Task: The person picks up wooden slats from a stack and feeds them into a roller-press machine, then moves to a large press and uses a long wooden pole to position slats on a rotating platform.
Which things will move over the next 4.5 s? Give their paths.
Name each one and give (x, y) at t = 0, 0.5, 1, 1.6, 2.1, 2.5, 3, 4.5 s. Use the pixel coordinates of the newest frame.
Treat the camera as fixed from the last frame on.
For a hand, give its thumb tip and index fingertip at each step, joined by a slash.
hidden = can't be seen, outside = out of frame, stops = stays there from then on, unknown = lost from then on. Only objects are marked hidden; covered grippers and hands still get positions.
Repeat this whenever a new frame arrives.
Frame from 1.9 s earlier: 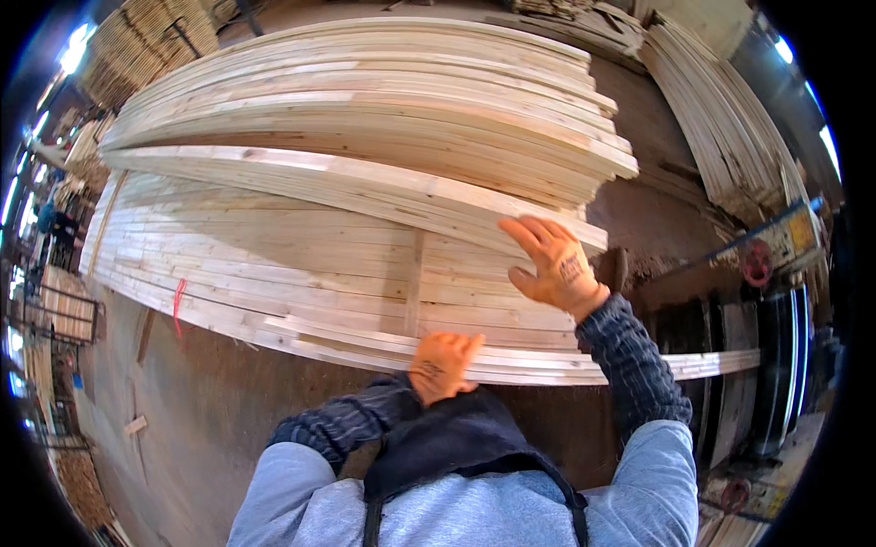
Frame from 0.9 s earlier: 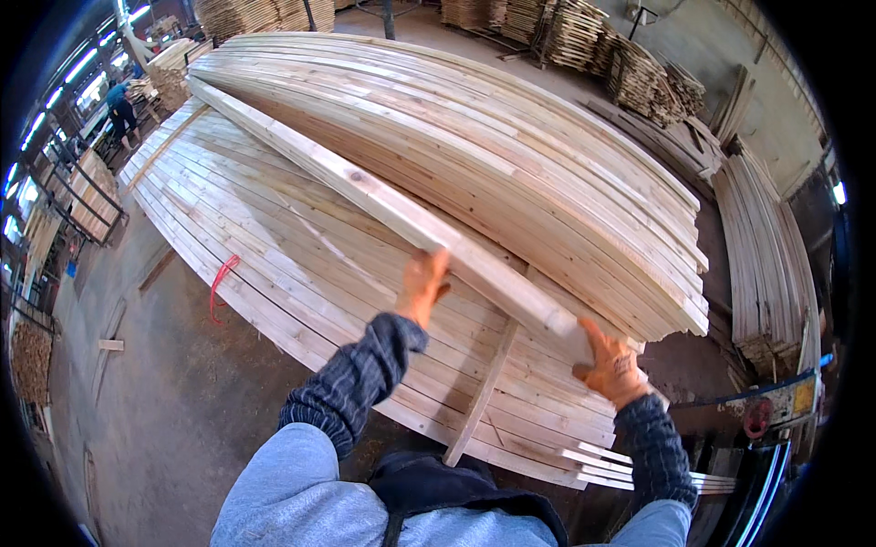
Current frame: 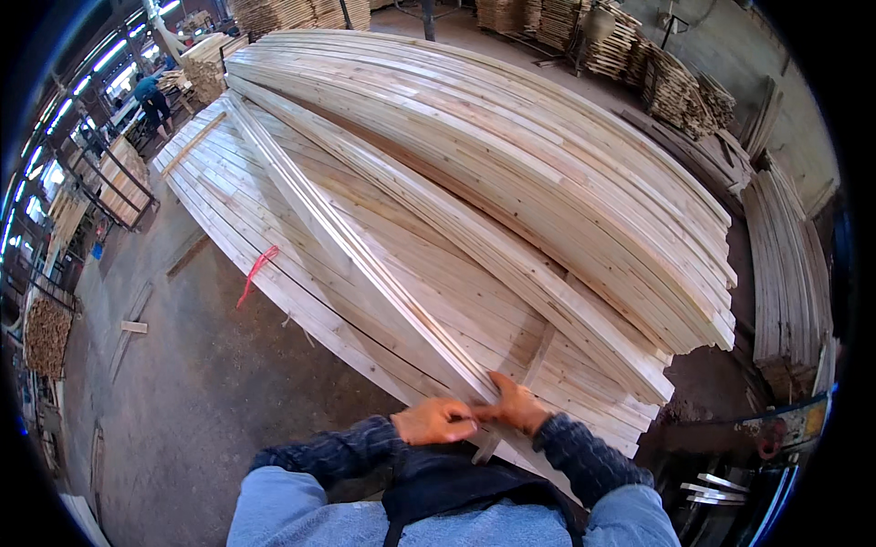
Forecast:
bundle of long pale wooden slats: (390, 298) (497, 389) (580, 472) (605, 485) (607, 485) (610, 485) (611, 483) (576, 464)
left hand: (473, 430)/(477, 412) (382, 303)/(413, 278) (419, 362)/(440, 345) (480, 417)/(497, 406) (478, 417)/(508, 394) (483, 418)/(515, 396) (483, 413)/(513, 392) (418, 337)/(433, 319)
right hand: (472, 414)/(489, 375) (603, 507)/(619, 476) (633, 522)/(659, 496) (646, 522)/(662, 499) (646, 521)/(661, 501) (646, 520)/(661, 499) (647, 518)/(662, 499) (596, 500)/(617, 477)

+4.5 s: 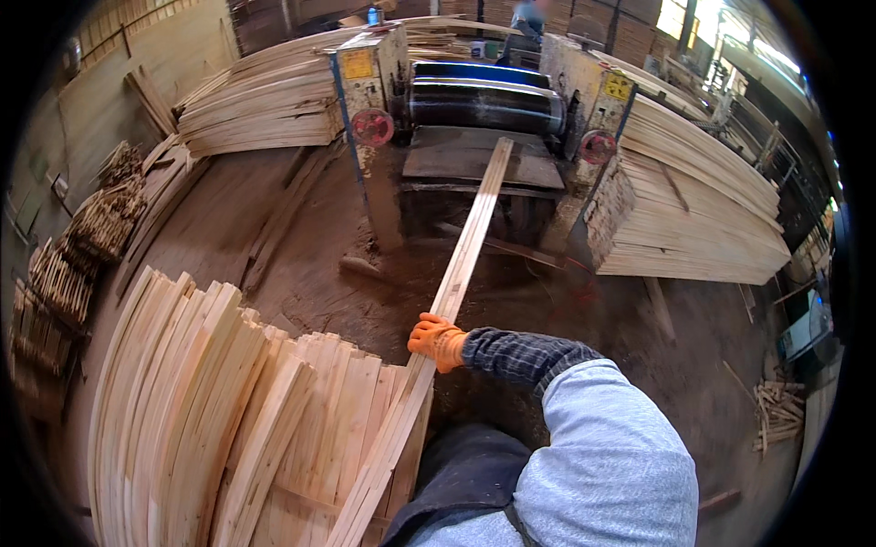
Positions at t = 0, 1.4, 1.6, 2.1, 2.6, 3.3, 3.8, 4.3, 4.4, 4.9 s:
right hand: (444, 365)/(414, 350) (424, 353)/(403, 347) stops

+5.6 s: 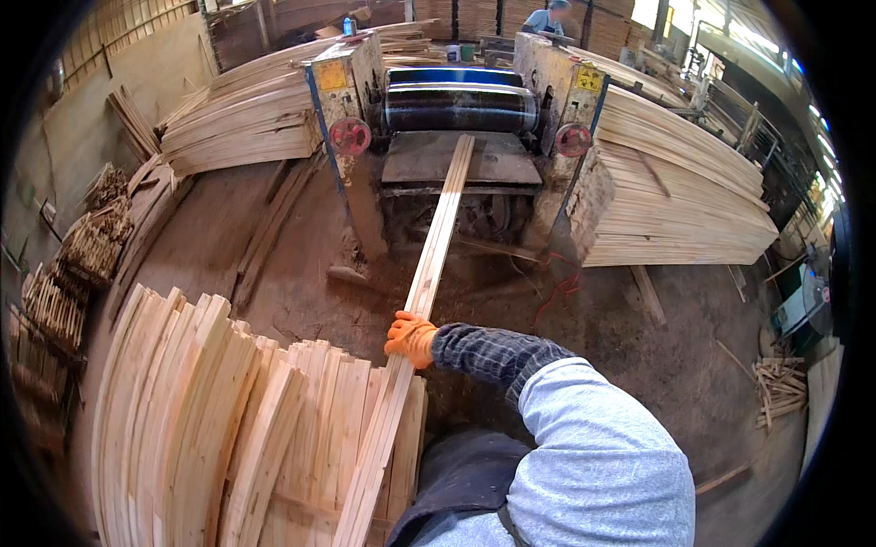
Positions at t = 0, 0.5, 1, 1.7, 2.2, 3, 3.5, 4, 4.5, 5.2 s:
bundle of long pale wooden slats: (389, 406) (404, 415) (409, 406) (410, 387) (408, 382) (410, 423) (410, 408) (411, 383) (407, 382) (408, 375)
right hand: (419, 358)/(394, 352) (436, 347)/(408, 341) (443, 340)/(414, 335) (441, 334)/(415, 330) (434, 333)/(415, 328) (445, 332)/(416, 327) (443, 332)/(415, 328) stops

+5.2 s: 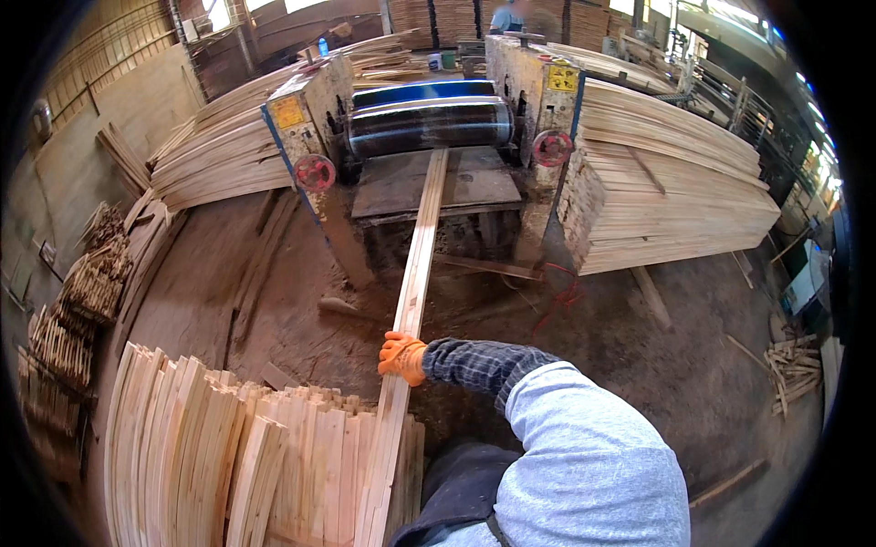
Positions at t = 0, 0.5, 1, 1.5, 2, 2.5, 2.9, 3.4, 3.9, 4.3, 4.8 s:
bundle of long pale wooden slats: (389, 417) (396, 400) (390, 410) (376, 417) (360, 482) (361, 504) (355, 520) (354, 507) (358, 479) (305, 378) (305, 378)
bundle of long pale wooden slats: (252, 492) (252, 492) (252, 492) (252, 492) (252, 492) (252, 492) (252, 492) (252, 492) outside outside hidden
left hand: outside outside outside (381, 539)/(350, 529) (398, 500)/(352, 492) (382, 546)/(353, 545) (383, 535)/(336, 530) outside (402, 518)/(355, 505) outside outside
right hand: (412, 373)/(388, 372) (408, 376)/(386, 371) (418, 364)/(391, 361) (414, 360)/(372, 354) (405, 403)/(366, 419) (405, 359)/(366, 372) (387, 437)/(349, 454) (371, 414)/(346, 417) (274, 471)/(238, 471) (280, 471)/(238, 473) outside

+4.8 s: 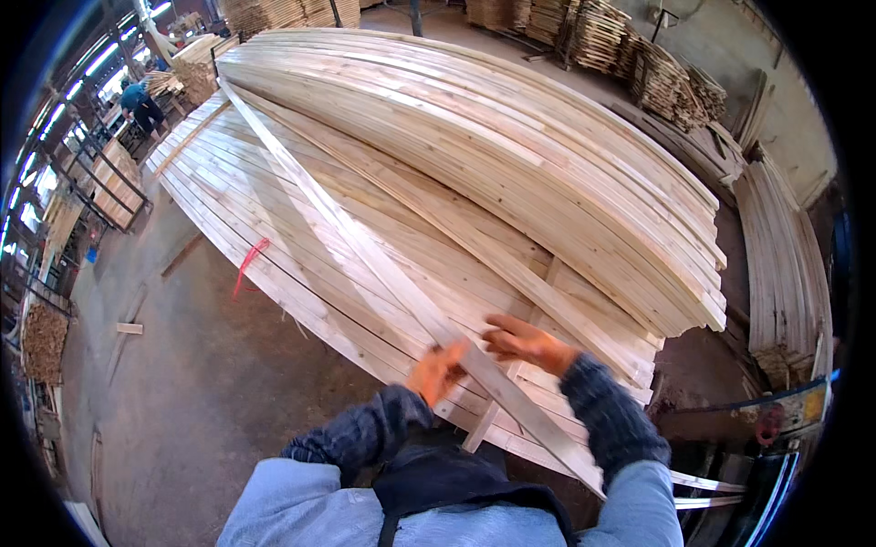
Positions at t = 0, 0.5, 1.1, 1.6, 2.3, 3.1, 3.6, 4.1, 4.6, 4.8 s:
bundle of long pale wooden slats: (383, 267) (394, 327) (498, 441) (583, 476) (599, 496) (593, 487) (602, 473) (617, 449) (637, 435) (637, 435)
bundle of long pale wooden slats: hidden hidden hidden hidden hidden hidden (515, 155) (515, 155) (492, 143) (470, 159)
left hand: (462, 343)/(468, 341) (436, 393)/(447, 373) (361, 304)/(376, 285) (472, 429)/(491, 406) (491, 467)/(525, 441) (525, 476)/(553, 439) (424, 403)/(440, 364) (529, 461)/(559, 422) (552, 445)/(575, 408) (515, 240)/(506, 227)
right hand: (496, 340)/(487, 325) (492, 446)/(504, 404) (584, 519)/(596, 489) (630, 521)/(658, 491) (613, 514)/(622, 484) (593, 494)/(600, 461) (650, 501)/(660, 479) (618, 285)/(627, 249) (641, 254)/(641, 219) (635, 279)/(634, 238)

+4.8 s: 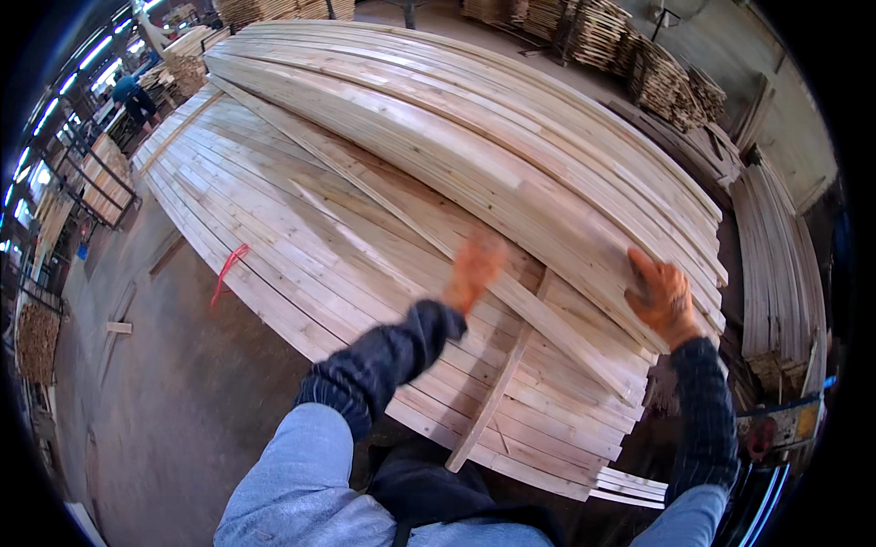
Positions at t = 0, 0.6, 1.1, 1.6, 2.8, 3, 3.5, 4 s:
bundle of long pale wooden slats: (458, 157) (403, 214) (423, 232) (371, 270) (534, 465) (555, 464) (546, 469) (519, 459)
left hand: (503, 251)/(494, 235) (427, 218)/(422, 218) (451, 242)/(436, 249) (504, 398)/(503, 393) (454, 429)/(480, 408) (502, 460)/(532, 437) (524, 492)/(559, 466) (496, 476)/(514, 443)
right hand: (633, 296)/(634, 253) (573, 359)/(578, 326) (543, 326)/(549, 301) (427, 328)/(425, 313) (626, 537)/(654, 511) (620, 525)/(640, 497) (607, 524)/(617, 497) (614, 517)/(625, 491)

